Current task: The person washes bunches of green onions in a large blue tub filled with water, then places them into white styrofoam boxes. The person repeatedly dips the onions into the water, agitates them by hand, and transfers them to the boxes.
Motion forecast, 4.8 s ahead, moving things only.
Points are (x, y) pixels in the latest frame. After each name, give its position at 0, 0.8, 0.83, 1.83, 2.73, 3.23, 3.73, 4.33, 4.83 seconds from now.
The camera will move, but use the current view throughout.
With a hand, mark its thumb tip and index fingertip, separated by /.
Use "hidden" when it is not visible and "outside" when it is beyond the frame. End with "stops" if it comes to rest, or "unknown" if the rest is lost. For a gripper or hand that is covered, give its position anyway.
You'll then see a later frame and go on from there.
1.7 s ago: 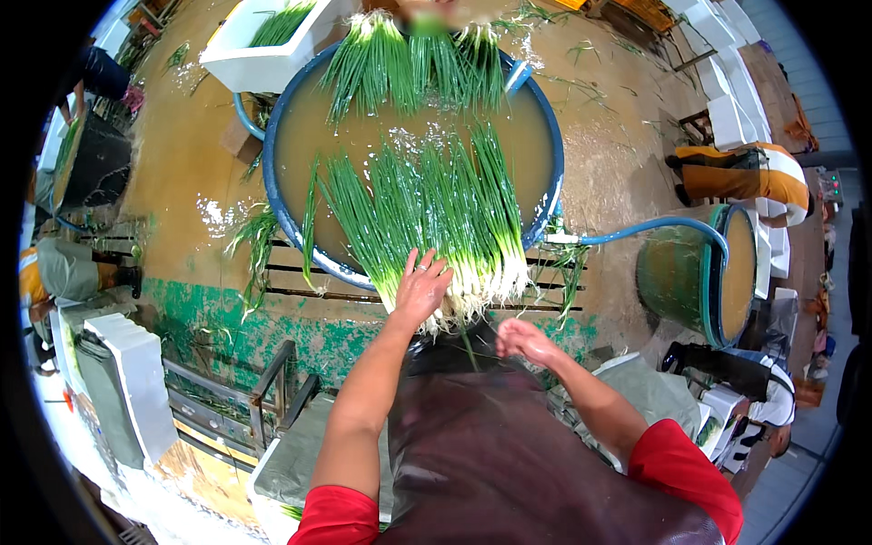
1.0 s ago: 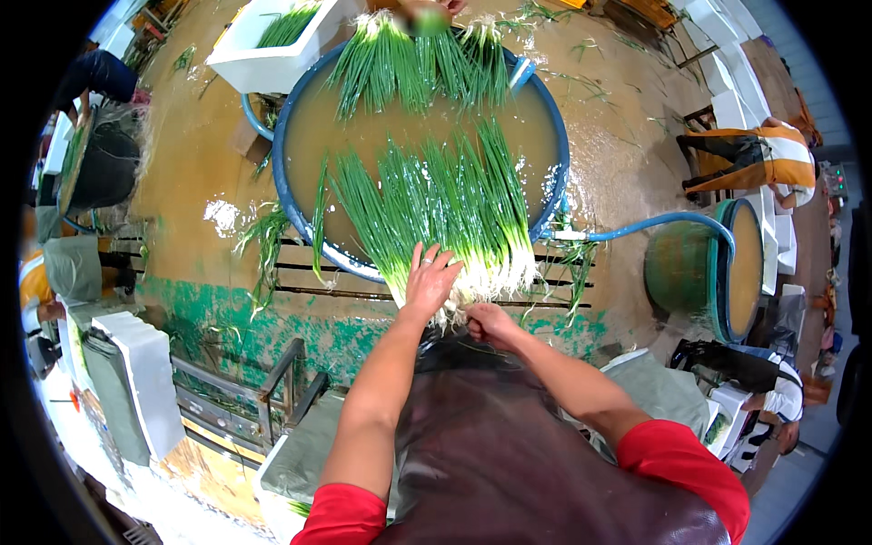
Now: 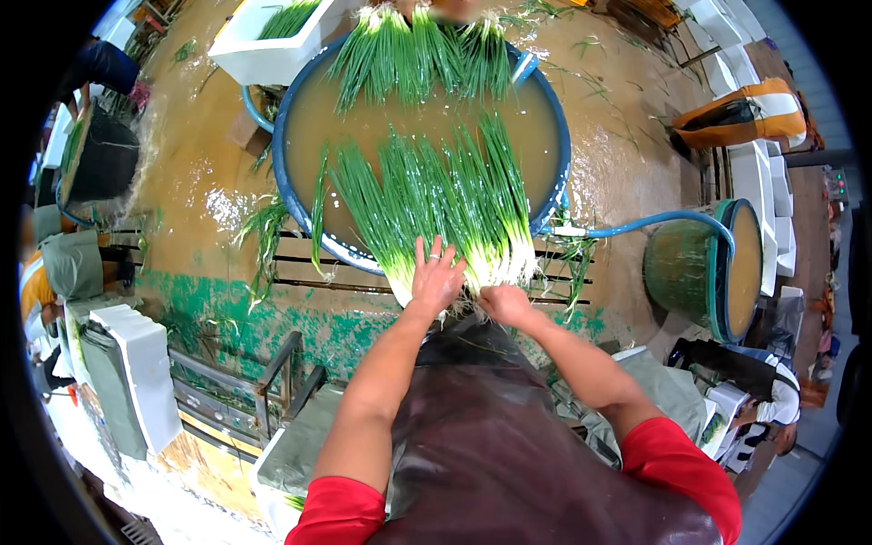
bunch of green onions: (439, 215) (439, 215) (439, 215) (439, 215) (435, 214) (435, 224) (427, 225) (421, 227) (418, 225)
left hand: (461, 275)/(461, 261) (462, 274)/(462, 259) (459, 275)/(460, 260) (460, 275)/(460, 264) (435, 290)/(443, 284) (394, 314)/(386, 308) (422, 302)/(415, 291) (414, 299)/(407, 290) (386, 303)/(382, 299)
right hand: (478, 303)/(489, 301) (518, 314)/(523, 306) (504, 304)/(510, 296) (501, 325)/(507, 317) (463, 266)/(468, 260) (453, 293)/(460, 291) (458, 258)/(471, 256) (454, 286)/(463, 270) (474, 266)/(478, 273)

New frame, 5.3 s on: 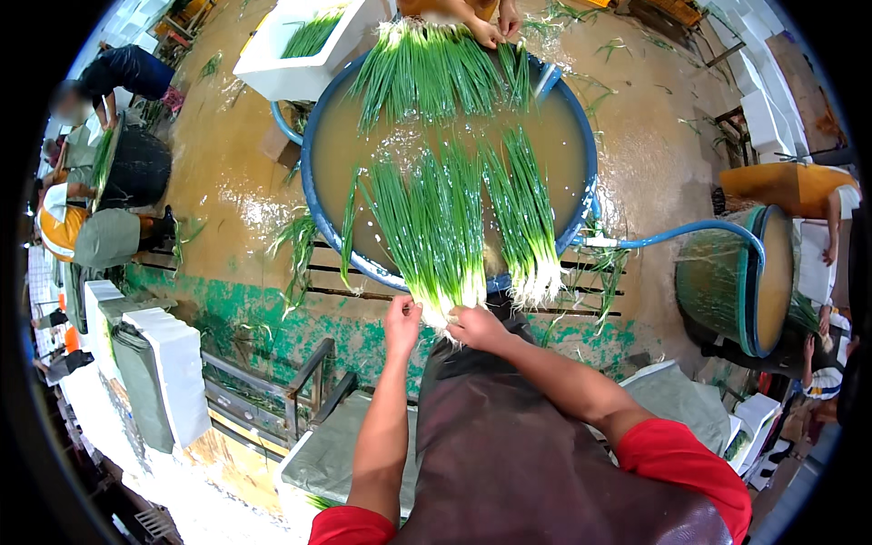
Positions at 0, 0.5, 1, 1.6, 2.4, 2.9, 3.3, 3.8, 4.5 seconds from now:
bunch of green onions: (439, 238) (464, 231) (487, 228) (450, 230) (466, 228) (467, 216) (480, 218) (484, 230) (457, 246)
left hand: (418, 305)/(412, 301) (515, 280)/(504, 265) (513, 251)/(511, 248) (483, 243)/(480, 250) (480, 267)/(497, 262) (474, 257)/(498, 252) (511, 258)/(520, 253) (519, 273)/(517, 258) (409, 305)/(400, 310)
right hand: (450, 324)/(455, 319) (531, 276)/(538, 270) (525, 281)/(522, 270) (569, 249)/(571, 234) (473, 262)/(472, 263) (575, 210)/(570, 209) (558, 238)/(551, 236) (532, 272)/(540, 262) (490, 288)/(509, 252)

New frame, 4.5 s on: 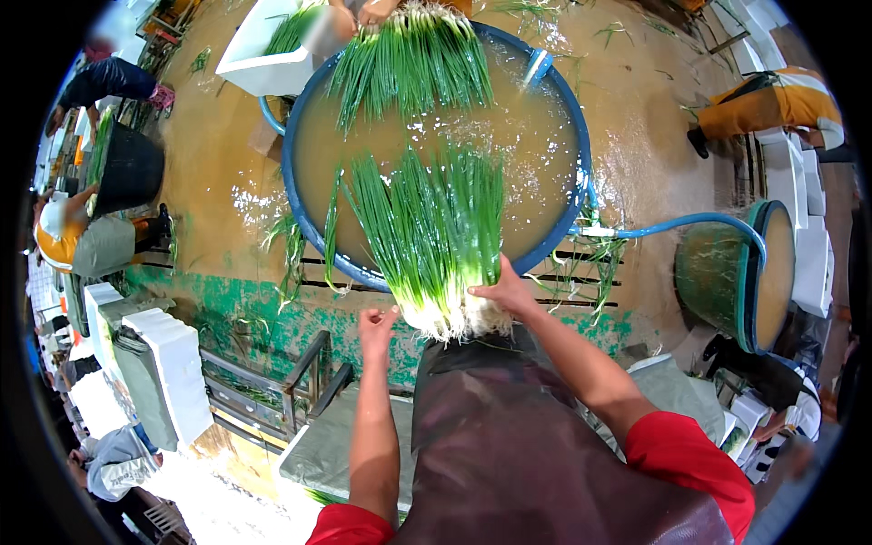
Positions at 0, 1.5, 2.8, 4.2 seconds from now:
bunch of green onions: (439, 245) (441, 198) (456, 192) (359, 455)
left hand: (392, 307)/(384, 311) (432, 251)/(435, 247) (463, 252)/(462, 247) (380, 473)/(375, 454)
right hand: (472, 289)/(493, 250) (488, 254)/(492, 232) (492, 249)/(487, 242) (386, 468)/(380, 453)

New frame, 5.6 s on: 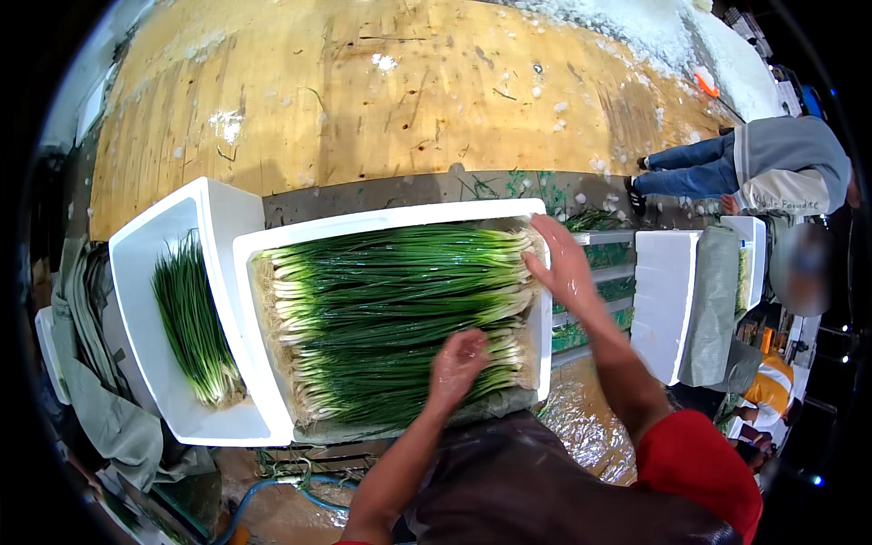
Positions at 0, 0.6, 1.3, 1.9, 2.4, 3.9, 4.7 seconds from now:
second bunch of green onions: (188, 327) (188, 327) (188, 327) (188, 327) (194, 332) (234, 433) outside
left hand: (485, 357)/(477, 333) (426, 276)/(408, 244) (226, 381)/(204, 349) (224, 383)/(204, 362) (216, 374)/(215, 364) (244, 461)/(266, 440) (429, 544)/(455, 535)
right hand: (525, 261)/(535, 216) (484, 261)/(508, 226) (239, 393)/(234, 376) (256, 383)/(261, 377) (219, 376)/(238, 362) (261, 486)/(262, 462) outside

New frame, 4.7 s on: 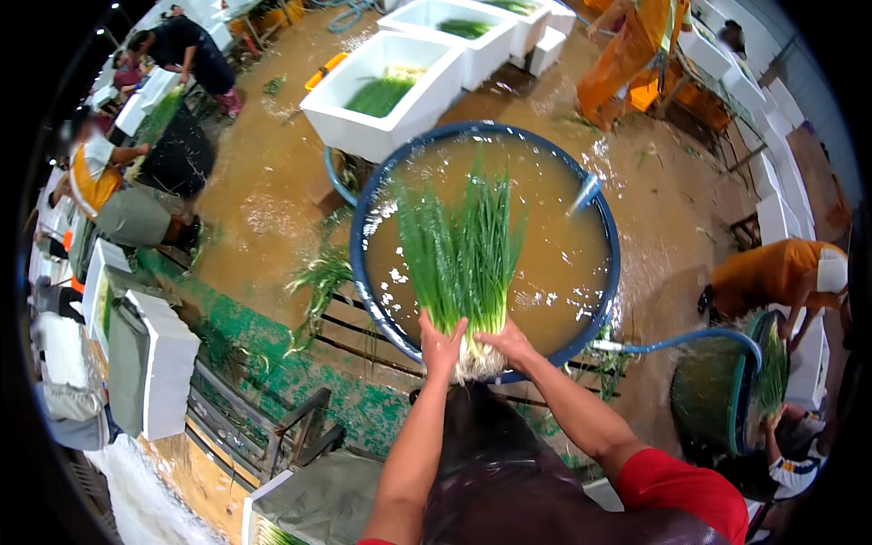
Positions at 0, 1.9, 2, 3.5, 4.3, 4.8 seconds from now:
second bunch of green onions: (463, 272) (477, 337) stops
left hand: (465, 322)/(422, 310) (432, 384)/(429, 381) (432, 384)/(430, 380) (467, 380)/(470, 372) (342, 449)/(338, 446) (451, 373)/(448, 371)
right hand: (475, 337)/(484, 310) (506, 393)/(520, 375) (495, 395)/(510, 379) (500, 366)/(510, 353) (499, 368)/(514, 345) (459, 389)/(464, 370)

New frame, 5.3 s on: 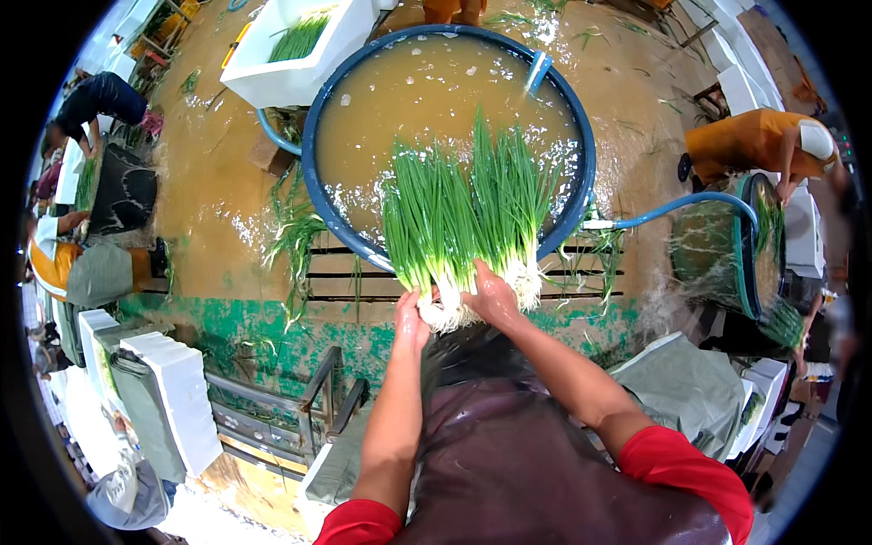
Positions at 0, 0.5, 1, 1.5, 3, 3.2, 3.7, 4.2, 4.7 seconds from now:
second bunch of green onions: (463, 232) (458, 228) (452, 240) (449, 237) (453, 239) (455, 239) (447, 237) (444, 239) (451, 234)
left hand: (420, 287)/(425, 283) (418, 297)/(414, 288) (432, 289)/(439, 281) (430, 294)/(433, 281) (428, 303)/(436, 295) (428, 301)/(433, 294) (431, 303)/(429, 290) (422, 287)/(426, 287) (432, 290)/(428, 279)
right hand: (471, 289)/(479, 259) (450, 298)/(460, 251) (458, 293)/(456, 277) (454, 292)/(455, 288) (444, 291)/(451, 281) (439, 334)/(445, 332) (429, 278)/(439, 277) (452, 372)/(452, 376) (479, 286)/(492, 285)

